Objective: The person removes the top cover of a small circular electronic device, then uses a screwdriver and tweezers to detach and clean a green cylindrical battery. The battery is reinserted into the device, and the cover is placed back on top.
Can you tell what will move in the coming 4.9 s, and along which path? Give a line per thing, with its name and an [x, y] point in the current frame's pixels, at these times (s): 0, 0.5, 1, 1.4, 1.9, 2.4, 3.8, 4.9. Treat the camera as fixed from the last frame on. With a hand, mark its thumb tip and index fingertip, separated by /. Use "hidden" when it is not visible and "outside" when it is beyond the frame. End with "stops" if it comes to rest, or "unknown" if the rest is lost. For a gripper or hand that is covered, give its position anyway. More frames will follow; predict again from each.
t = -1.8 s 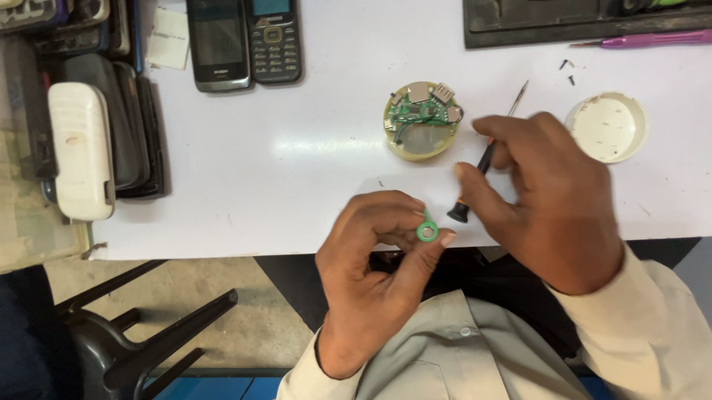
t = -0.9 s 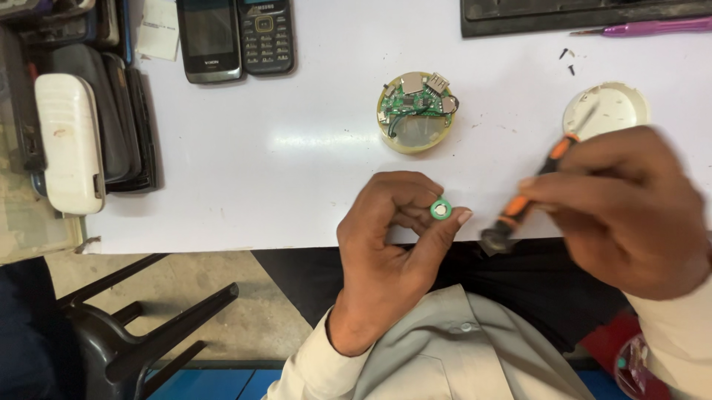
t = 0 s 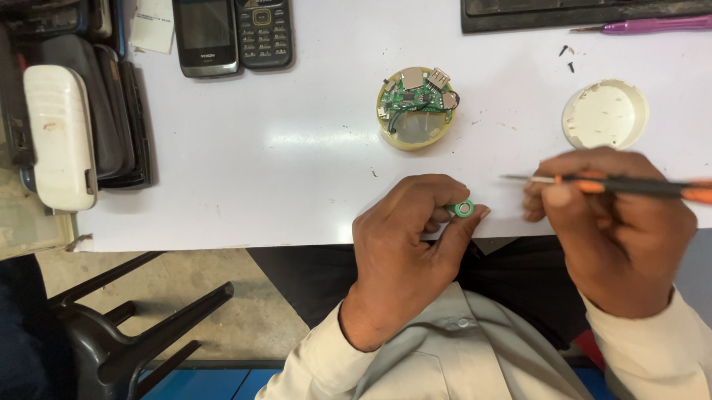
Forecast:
black and orange screwdriver: [629, 187] [604, 232] [591, 252] [578, 296] [601, 239] [595, 222] [586, 233] [577, 237]
left hand: [479, 208]/[459, 194] [469, 209]/[456, 194] [466, 212]/[455, 195] [465, 211]/[453, 193] [469, 211]/[455, 193] [469, 212]/[454, 194] [458, 208]/[461, 183] [466, 203]/[470, 182]
right hand: [543, 180]/[548, 164] [510, 230]/[508, 206] [501, 228]/[506, 210] [487, 236]/[503, 223] [513, 223]/[520, 207] [508, 213]/[516, 200] [486, 210]/[492, 203] [497, 207]/[505, 193]

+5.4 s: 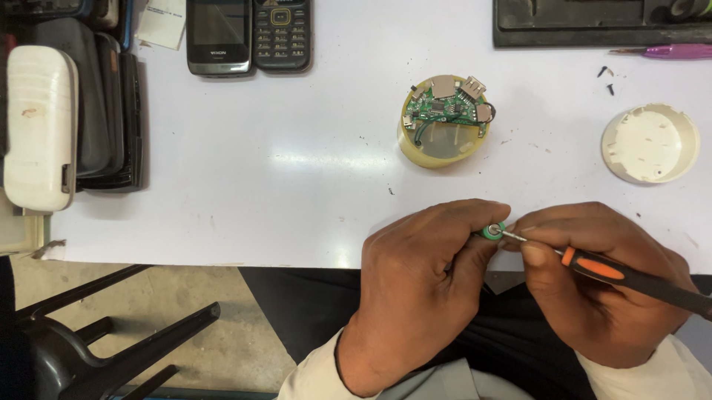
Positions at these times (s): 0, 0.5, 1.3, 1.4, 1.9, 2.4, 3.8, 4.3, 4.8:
green cylindrical battery: [493, 231] [489, 232] [486, 231] [487, 229] [483, 229] [465, 218] [488, 211] [489, 219] [496, 215]
black and orange screwdriver: [625, 276] [633, 281] [646, 290] [646, 287] [695, 246] [530, 111] [664, 269] [502, 134] [502, 134]
left hand: [494, 234]/[499, 211] [486, 233]/[493, 207] [485, 234]/[492, 210] [488, 233]/[492, 210] [486, 237]/[493, 213] [461, 235]/[473, 186] [486, 227]/[492, 188] [488, 232]/[488, 204] [495, 225]/[491, 198]
right hand: [532, 242]/[539, 230] [525, 238]/[534, 225] [517, 240]/[527, 227] [519, 239]/[529, 226] [590, 201]/[592, 205] [545, 168]/[561, 175] [541, 224]/[543, 212] [547, 80]/[587, 81] unknown

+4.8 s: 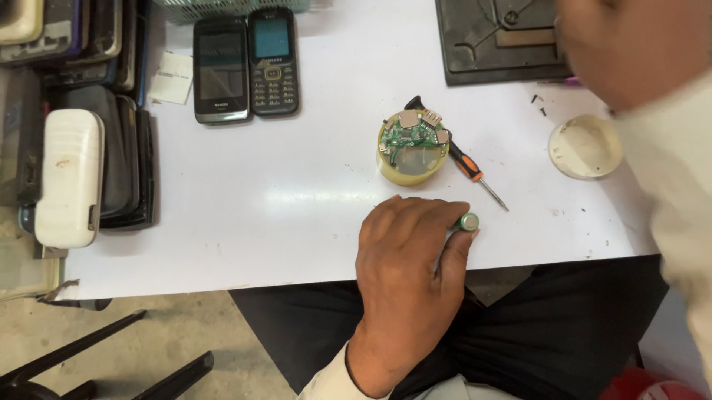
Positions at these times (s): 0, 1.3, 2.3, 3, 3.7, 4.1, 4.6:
curved metal tweezers: hidden [511, 232] [516, 249] [510, 234] [512, 233] [506, 240] [507, 242]

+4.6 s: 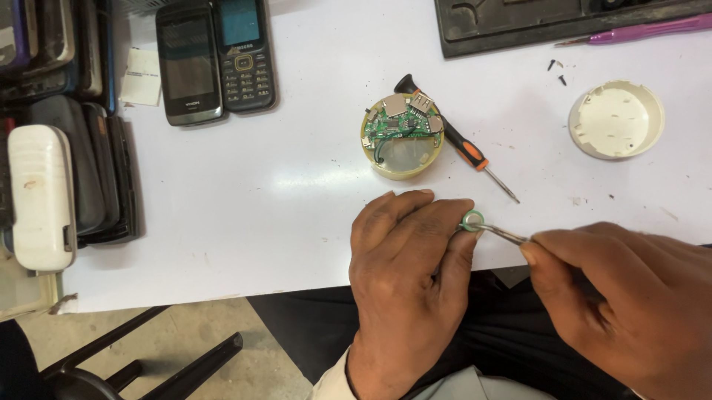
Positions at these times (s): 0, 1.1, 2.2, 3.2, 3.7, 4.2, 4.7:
curved metal tweezers: [518, 239] [519, 239] [517, 235] [535, 231] [536, 247] [521, 237] [536, 233]
right hand: [532, 258]/[550, 243] [525, 255]/[543, 239] [538, 257]/[554, 246] [545, 251]/[557, 239] [543, 254]/[558, 243] [541, 258]/[556, 245] [546, 254]/[558, 246]

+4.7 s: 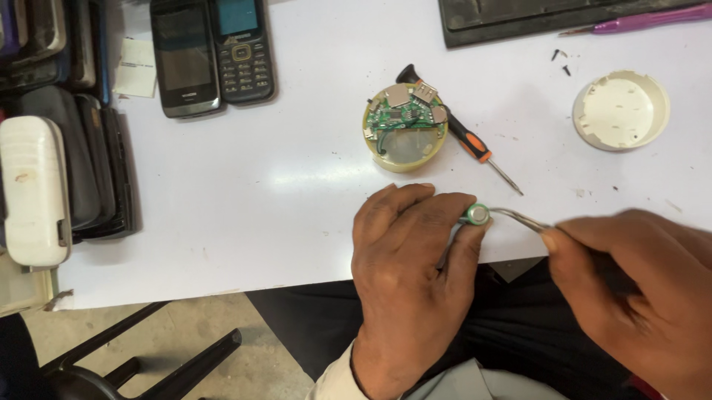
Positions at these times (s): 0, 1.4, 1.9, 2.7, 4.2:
green cylindrical battery: [475, 214] [470, 214] [459, 229] [482, 206] [488, 217]
curved metal tweezers: [537, 226] [570, 199] [653, 175] [630, 169] [622, 221]
left hand: [478, 221]/[466, 205] [477, 221]/[463, 203] [476, 244]/[455, 220] [493, 219]/[486, 189] [488, 220]/[482, 203]
right hand: [548, 246]/[560, 238] [576, 212]/[581, 211] [665, 182]/[644, 168] [627, 189]/[631, 160] [557, 227]/[564, 213]

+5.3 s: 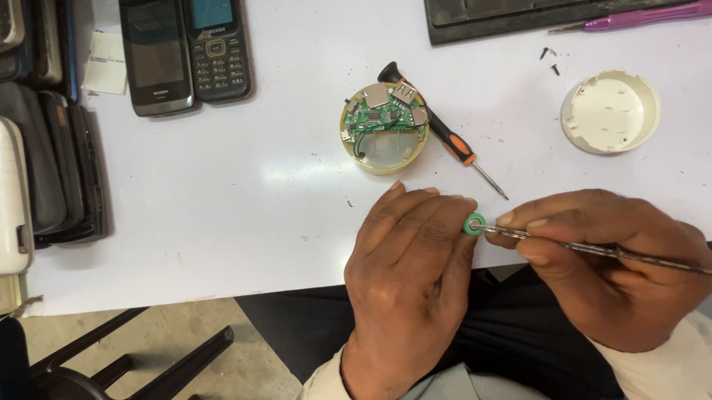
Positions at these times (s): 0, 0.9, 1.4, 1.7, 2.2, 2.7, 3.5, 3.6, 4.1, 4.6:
curved metal tweezers: [590, 249] [593, 270] [592, 276] [588, 281] [580, 287] [571, 292] [578, 286] stops
right hand: [534, 240]/[546, 219] [523, 252]/[544, 224] [526, 250]/[548, 229] [524, 255]/[547, 234] [515, 262]/[540, 239] [509, 268]/[529, 246] [521, 262]/[543, 236] [521, 258]/[546, 234] [519, 259]/[538, 232] [510, 255]/[528, 242]

